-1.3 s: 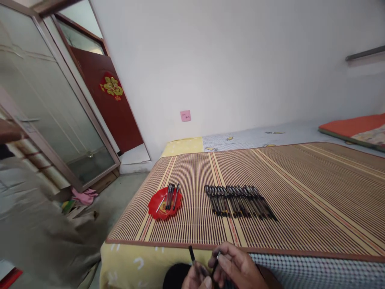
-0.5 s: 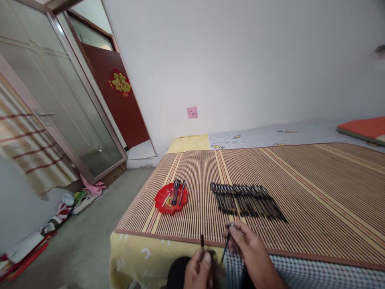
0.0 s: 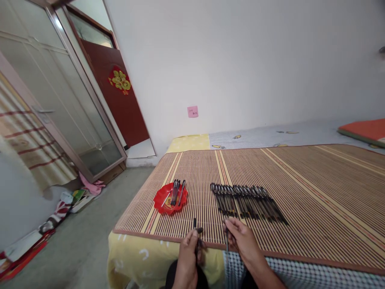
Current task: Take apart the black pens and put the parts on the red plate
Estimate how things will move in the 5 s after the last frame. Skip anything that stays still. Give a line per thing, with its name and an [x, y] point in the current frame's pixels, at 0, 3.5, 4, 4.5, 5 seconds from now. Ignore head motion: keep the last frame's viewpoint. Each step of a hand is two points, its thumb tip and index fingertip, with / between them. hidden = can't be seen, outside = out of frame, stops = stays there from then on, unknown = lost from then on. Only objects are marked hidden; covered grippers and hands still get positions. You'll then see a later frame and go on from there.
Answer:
black pen: [195, 229] [195, 237] [209, 191] [218, 193] [220, 195]
pen refill with black tip: [227, 238] [234, 241] [232, 175] stops
left hand: [199, 229]/[202, 232] [194, 232]/[203, 238] [211, 184]/[214, 193] [220, 191]/[223, 200] [221, 194]/[226, 201]
right hand: [226, 218]/[227, 227] [233, 228]/[233, 231] [234, 170]/[236, 171] [236, 166]/[239, 168] [238, 165]/[241, 167]

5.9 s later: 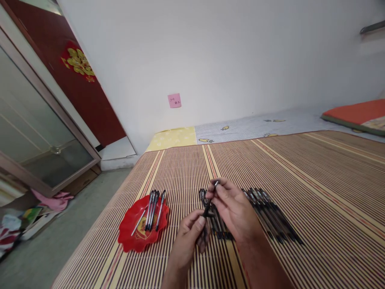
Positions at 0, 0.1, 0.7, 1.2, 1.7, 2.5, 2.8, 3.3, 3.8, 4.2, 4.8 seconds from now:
black pen: [205, 215] [199, 215] [195, 213] [197, 213] [196, 213] [197, 218] [190, 216] [196, 217] [188, 214] [204, 213] [199, 213]
pen refill with black tip: [212, 194] [203, 198] [199, 204] [200, 201] [201, 205] hidden hidden hidden hidden hidden hidden
left hand: [205, 216]/[210, 216] [200, 214]/[205, 213] [200, 213]/[200, 212] [203, 212]/[201, 212] [204, 214]/[203, 213] [201, 214]/[197, 215] [197, 215]/[197, 216] [198, 213]/[199, 214] [196, 214]/[195, 216] [206, 218]/[201, 223] [204, 219]/[204, 223]
right hand: [217, 186]/[214, 183] [205, 193]/[202, 190] [198, 197]/[199, 199] [201, 195]/[198, 196] [201, 198]/[199, 197] [196, 199]/[194, 203] [189, 201]/[191, 210] [197, 199]/[191, 205] [191, 201]/[188, 209] [207, 196]/[205, 195] [206, 196]/[206, 200]

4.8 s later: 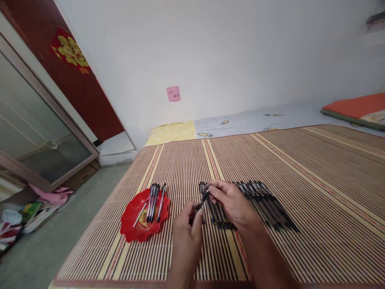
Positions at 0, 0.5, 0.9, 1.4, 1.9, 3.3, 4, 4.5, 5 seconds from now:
black pen: [200, 204] [174, 197] [174, 196] [187, 200] [199, 203] [162, 198] [158, 201] [158, 204] [158, 204]
clear and black pen cap: hidden [202, 186] [198, 185] [216, 179] [216, 179] [165, 186] hidden hidden hidden
left hand: [205, 209]/[205, 213] [175, 199]/[175, 202] [177, 199]/[176, 203] [188, 203]/[188, 206] [199, 205]/[200, 211] [165, 204]/[164, 203] [156, 202]/[156, 200] [204, 208]/[201, 208] [202, 208]/[201, 206]
right hand: [207, 187]/[207, 192] [200, 191]/[198, 180] [199, 192]/[194, 182] [213, 179]/[215, 171] [218, 179]/[219, 170] [217, 179]/[214, 177] [226, 176]/[223, 176] [234, 173]/[229, 173] [234, 173]/[230, 174]

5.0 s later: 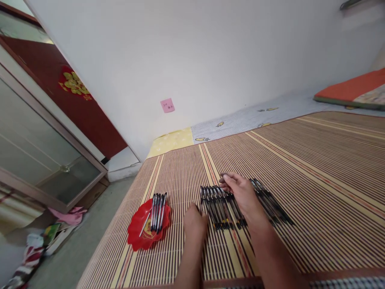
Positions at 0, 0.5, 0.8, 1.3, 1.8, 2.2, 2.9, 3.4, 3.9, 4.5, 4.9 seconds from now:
black pen: hidden [182, 210] [182, 208] [181, 209] [182, 209] [181, 209] [168, 202] [167, 201] [168, 201] [165, 202] [169, 202]
pen refill with black tip: hidden [208, 204] [208, 205] [208, 205] [205, 205] [202, 205] [186, 209] [184, 210] [185, 209] [184, 208] [187, 201]
left hand: [202, 212]/[201, 210] [187, 214]/[186, 217] [186, 214]/[185, 216] [188, 213]/[185, 218] [190, 213]/[188, 218] [190, 212]/[187, 217] [178, 202]/[176, 205] [177, 203]/[177, 203] [180, 206]/[179, 204] [177, 206]/[176, 206] [172, 204]/[178, 209]
right hand: [222, 176]/[221, 177] [210, 207]/[209, 208] [210, 210]/[210, 210] [210, 210]/[211, 210] [205, 210]/[207, 209] [205, 207]/[205, 209] [191, 211]/[189, 213] [185, 214]/[185, 214] [186, 213]/[183, 210] [184, 211]/[180, 209] [187, 203]/[180, 194]

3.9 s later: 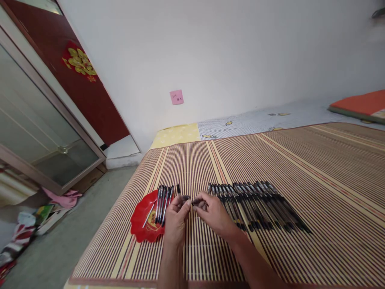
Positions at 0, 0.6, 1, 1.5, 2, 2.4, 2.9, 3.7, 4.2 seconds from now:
black pen: [179, 193] [176, 194] [181, 195] [206, 204] [209, 207] [209, 207] [210, 207] [211, 208] [214, 204]
pen refill with black tip: [195, 204] [195, 203] [201, 195] [230, 183] [231, 184] [231, 183] [232, 183] [214, 194] [217, 194]
left hand: [192, 200]/[189, 198] [189, 200]/[186, 200] [185, 197]/[189, 204] [207, 206]/[211, 212] [211, 207]/[216, 210] [211, 209]/[216, 211] [211, 210]/[216, 211] [212, 205]/[213, 216] [216, 206]/[218, 213]
right hand: [196, 208]/[193, 205] [195, 206]/[190, 204] [201, 198]/[194, 187] [238, 177]/[237, 165] [239, 176]/[239, 165] [237, 177]/[236, 167] [240, 176]/[238, 165] [220, 186]/[209, 181] [218, 187]/[211, 184]

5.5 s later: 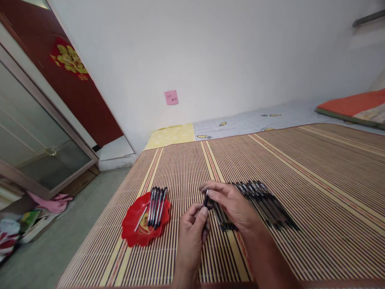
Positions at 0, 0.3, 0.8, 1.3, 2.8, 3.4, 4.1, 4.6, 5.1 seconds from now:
black pen: [205, 206] [200, 206] [177, 198] [176, 198] [201, 203] [199, 204] [141, 203] [149, 205] [148, 201]
clear and black pen cap: hidden hidden [203, 190] [197, 189] [207, 187] [202, 192] [143, 193] [149, 194] [148, 192]
left hand: [209, 207]/[208, 210] [204, 207]/[206, 207] [180, 201]/[181, 202] [180, 200]/[182, 202] [203, 207]/[204, 206] [202, 206]/[201, 202] [144, 203]/[142, 203] [148, 202]/[149, 201] [171, 202]/[169, 202]
right hand: [207, 191]/[202, 190] [203, 191]/[202, 192] [209, 185]/[206, 179] [198, 195]/[194, 189] [207, 187]/[209, 182] [199, 193]/[202, 189] [223, 176]/[223, 178] [224, 175]/[224, 178] [238, 171]/[237, 173]

